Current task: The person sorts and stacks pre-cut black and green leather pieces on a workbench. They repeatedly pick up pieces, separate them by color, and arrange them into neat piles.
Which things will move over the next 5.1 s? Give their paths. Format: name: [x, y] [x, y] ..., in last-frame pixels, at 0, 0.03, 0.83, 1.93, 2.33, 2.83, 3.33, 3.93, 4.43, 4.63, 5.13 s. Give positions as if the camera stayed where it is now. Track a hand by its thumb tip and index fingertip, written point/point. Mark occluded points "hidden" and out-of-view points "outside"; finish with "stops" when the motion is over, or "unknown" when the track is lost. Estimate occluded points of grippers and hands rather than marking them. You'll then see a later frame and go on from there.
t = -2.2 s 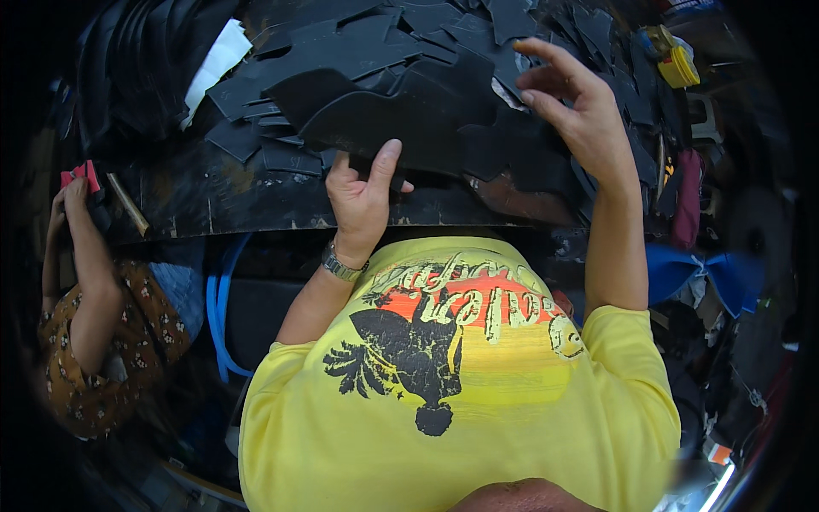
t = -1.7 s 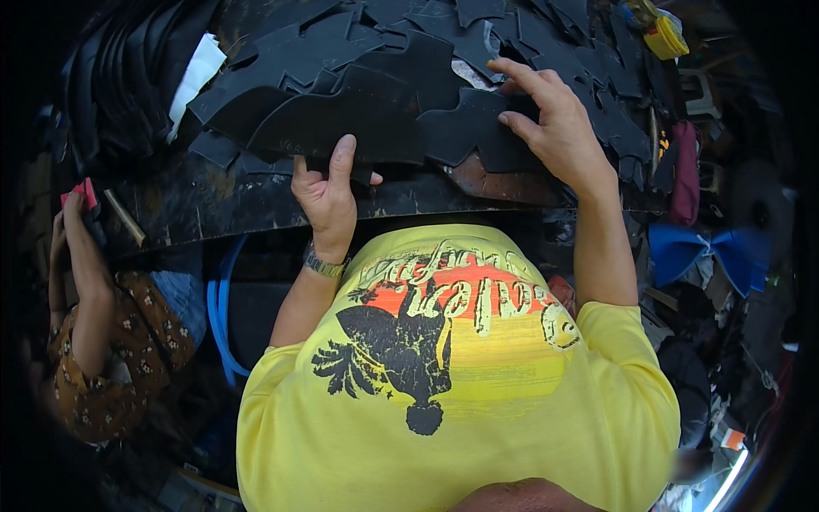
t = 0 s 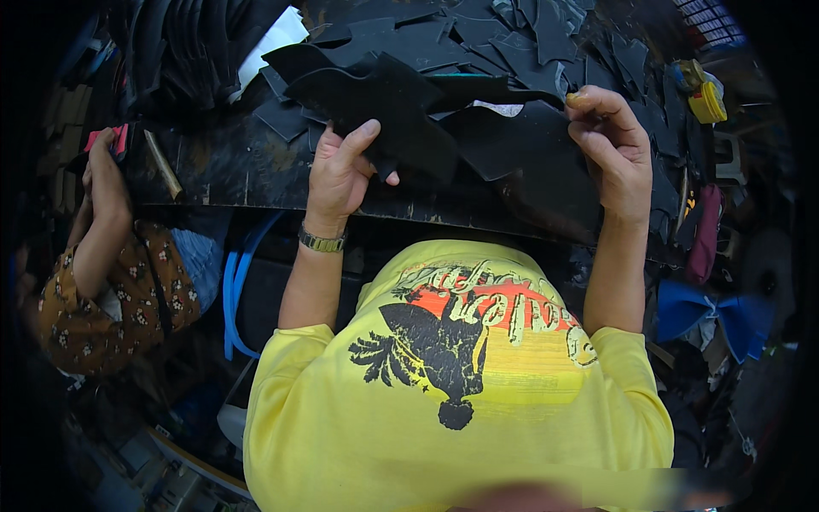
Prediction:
bunch of black leather cutouts: [374, 105] [373, 105] [200, 136] [329, 93] [351, 90] [470, 113] [499, 135] [500, 144] [479, 131] [475, 137] [440, 132]
black winged leather cutout: [505, 92] [506, 92] [431, 20] [412, 40] hidden hidden hidden hidden hidden hidden hidden
black winged leather cutout: hidden hidden hidden [503, 103] [629, 108] [622, 146] [615, 146] [631, 159] stops
left hand: [367, 124]/[374, 100] [369, 123]/[375, 100] [197, 165]/[185, 153] [325, 110]/[325, 97] [351, 115]/[351, 95] [469, 134]/[471, 121] [496, 151]/[498, 139] [499, 165]/[509, 151] [492, 173]/[503, 149] [478, 193]/[496, 150] [456, 200]/[467, 147]
right hand: [576, 131]/[569, 99] [578, 130]/[571, 97] [458, 5]/outside [557, 117]/[555, 82] [664, 148]/[678, 121] [646, 177]/[651, 153] [633, 178]/[659, 141] [571, 164]/[587, 110] [621, 131]/[635, 84] [602, 52]/[608, 22] [435, 24]/outside

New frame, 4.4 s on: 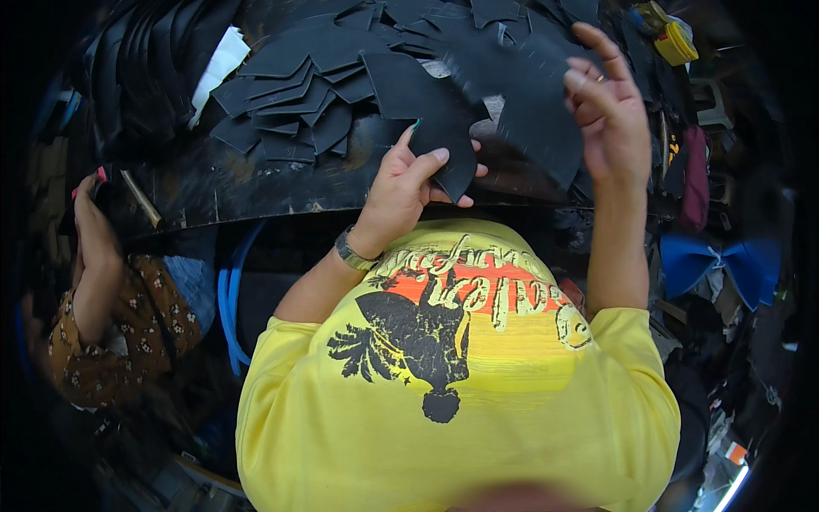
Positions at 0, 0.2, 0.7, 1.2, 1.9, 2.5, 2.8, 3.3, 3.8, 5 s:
bunch of black leather cutouts: [425, 113] [421, 119] [385, 122] [376, 100] [304, 64] [297, 49] [297, 43] [318, 37] [311, 12] [308, 15]
fanned pile of black leather cutouts: [288, 100] [288, 100] [288, 100] [288, 100] [288, 100] [287, 83] [287, 80] [291, 79] [282, 52] [289, 58]
left hand: [443, 153]/[453, 126] [432, 176]/[445, 128] [411, 187]/[415, 131] [407, 158]/[415, 122] [286, 142]/[268, 153] [296, 111]/[241, 100] [305, 104]/[242, 95] [351, 156]/[258, 95] [346, 124]/[267, 76] [557, 134]/[537, 127]
right hand: [570, 81]/[579, 30] [533, 3]/outside [364, 17]/outside [385, 81]/[358, 38] [355, 107]/[356, 40] [322, 60]/[334, 14] [319, 57]/[327, 9] [384, 110]/[342, 48] [348, 71]/[315, 32] [581, 160]/[608, 113]

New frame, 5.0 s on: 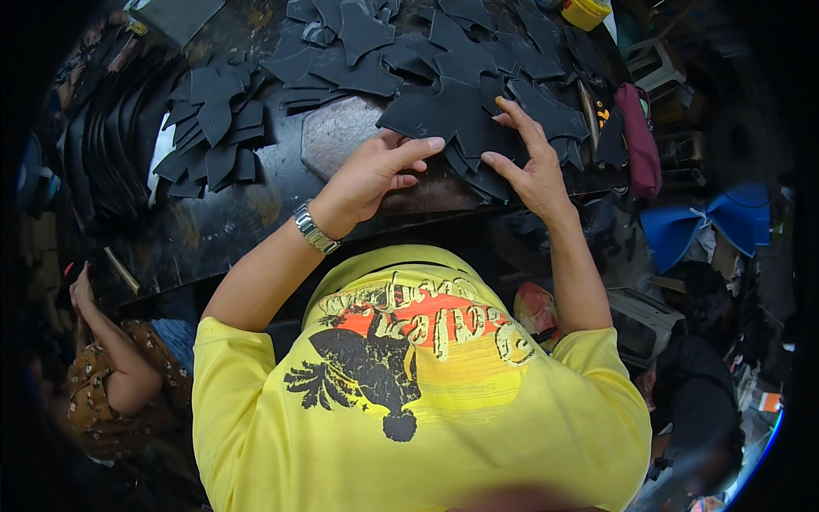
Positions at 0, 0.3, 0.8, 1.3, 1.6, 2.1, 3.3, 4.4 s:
black winged leather cutout: [448, 118] [444, 115] [428, 142] [411, 162] [408, 163] [406, 165] [382, 178] [335, 175]
stack of black leather cutouts: [471, 143] [469, 141] [453, 159] [430, 174] [423, 174] [415, 178] [384, 183] [349, 178]
black winged leather cutout: [467, 61] [467, 61] [460, 64] [461, 57] [449, 61] [431, 48] [431, 48] [436, 63]
black notched leather cutout: [362, 32] [362, 32] [362, 32] [362, 32] [362, 32] [362, 32] [326, 18] [298, 30]
left hand: [438, 142]/[428, 141] [447, 124]/[446, 120] [415, 147]/[425, 150] [407, 168]/[418, 168] [405, 169]/[416, 169] [406, 169]/[413, 169] [380, 177]/[393, 172] [330, 180]/[341, 172]
right hand: [487, 160]/[502, 102] [493, 159]/[502, 99] [494, 71]/[503, 48] [486, 63]/[494, 39] [457, 73]/[457, 31] [375, 132]/[352, 95] [359, 59]/[322, 33] [464, 71]/[474, 39]

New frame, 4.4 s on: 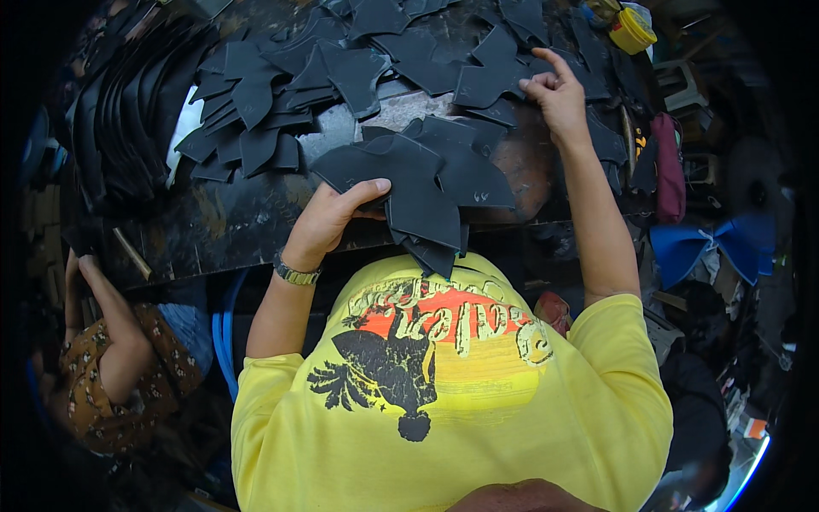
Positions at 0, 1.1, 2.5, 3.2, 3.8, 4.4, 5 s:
stack of black leather cutouts: [422, 186] [424, 188] [458, 187] stops
black winged leather cutout: [496, 70] [420, 192] [453, 206] stops
black leather cutout with green back: [433, 67] [474, 87] [499, 87] [512, 73] [479, 131] [472, 131] [481, 121]
left hand: [383, 179]/[392, 170] [405, 189]/[391, 170] [386, 93]/[380, 58] [396, 59]/[419, 28] [410, 123]/[400, 63] [433, 137]/[425, 86] [439, 122]/[418, 69]
right hand: [519, 82]/[531, 50] [489, 82]/[495, 51] [524, 84]/[538, 57] [549, 75]/[567, 48] [521, 116]/[530, 85] [516, 127]/[532, 95] [535, 110]/[531, 81]

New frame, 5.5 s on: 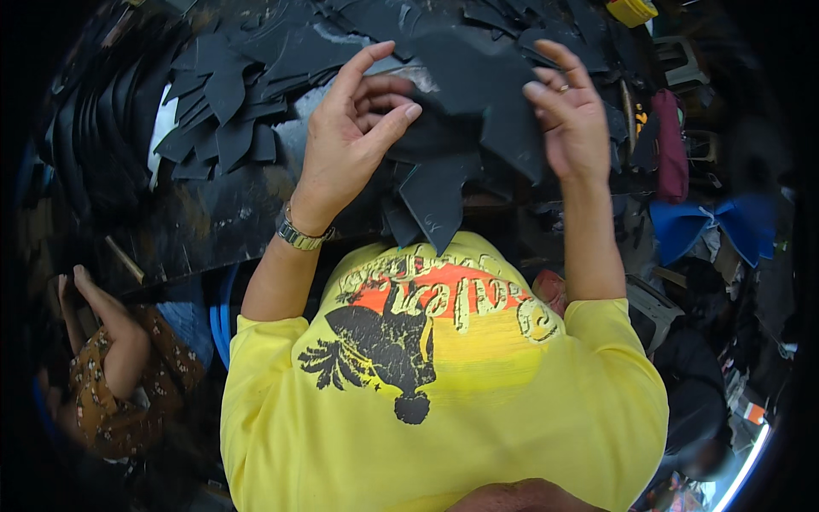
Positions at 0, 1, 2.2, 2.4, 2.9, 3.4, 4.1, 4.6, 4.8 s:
stack of black leather cutouts: [435, 186] [398, 169] [426, 155] stops
black winged leather cutout: [435, 189] [383, 157] [418, 138] [418, 138] [418, 138] [418, 138] [367, 117] [316, 144] [301, 146]
black leather cutout with green back: [484, 90] hidden [539, 63] [556, 29] outside [576, 19] stops
black leather cutout with green back: hidden hidden [482, 151] [482, 151] [482, 151] [482, 151] [465, 137] [466, 132] [513, 104]
left hand: [410, 110]/[387, 45] [324, 134]/[339, 121] [410, 116]/[395, 53] [385, 144]/[393, 116] [340, 155]/[342, 134] [371, 155]/[344, 104] [308, 123]/[319, 107] [267, 131]/[294, 110] [261, 133]/[287, 110]
right hand: [529, 93]/[543, 45] [450, 170]/[459, 89] [568, 82]/[598, 26] [612, 17]/outside [585, 18]/outside [481, 139]/[485, 71] [490, 138]/[500, 75] [489, 133]/[499, 75] [542, 97]/[558, 60]

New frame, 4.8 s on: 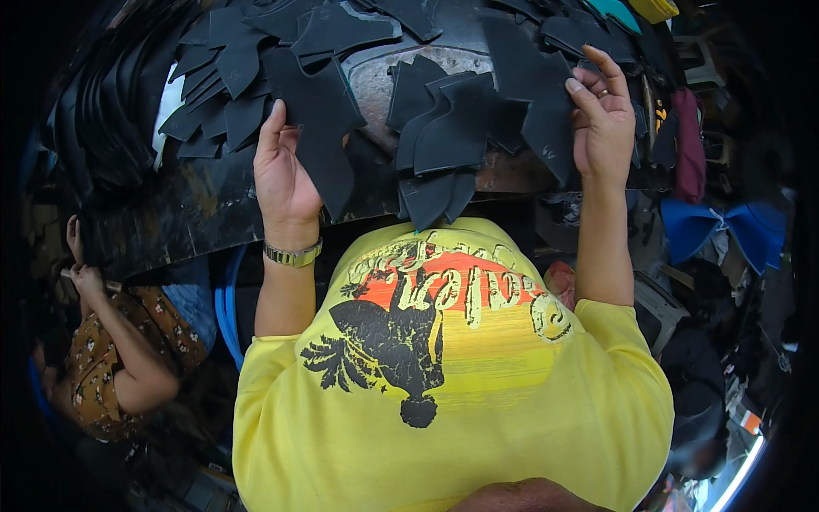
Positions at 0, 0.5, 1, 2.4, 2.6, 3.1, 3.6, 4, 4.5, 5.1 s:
black winged leather cutout: [316, 122] [380, 152] [380, 147] [312, 138] [313, 136] [321, 157] stops
black leather cutout with green back: [537, 90] [526, 82] [524, 83] [512, 77] [522, 87] [521, 86] [549, 56] [556, 45] [523, 91] [526, 91]
black winged leather cutout: [454, 122] [454, 122] [454, 122] [454, 122] [454, 122] [454, 122] [452, 111] [423, 99] [325, 60] [318, 60]
left hand: [273, 109]/[302, 84] [348, 129]/[386, 107] [350, 123]/[383, 102] [302, 133]/[266, 103] [306, 135]/[266, 101] [312, 133]/[287, 103] [406, 130]/[401, 87] [362, 116]/[366, 94] [281, 113]/[276, 93] [299, 120]/[283, 99]
right hand: [567, 85]/[584, 49] [539, 126]/[551, 64] [549, 143]/[546, 66] [522, 125]/[545, 66] [522, 124]/[522, 77] [535, 116]/[526, 84] [573, 102]/[596, 60] [579, 89]/[594, 55] [538, 124]/[547, 68] [451, 160]/[440, 93]

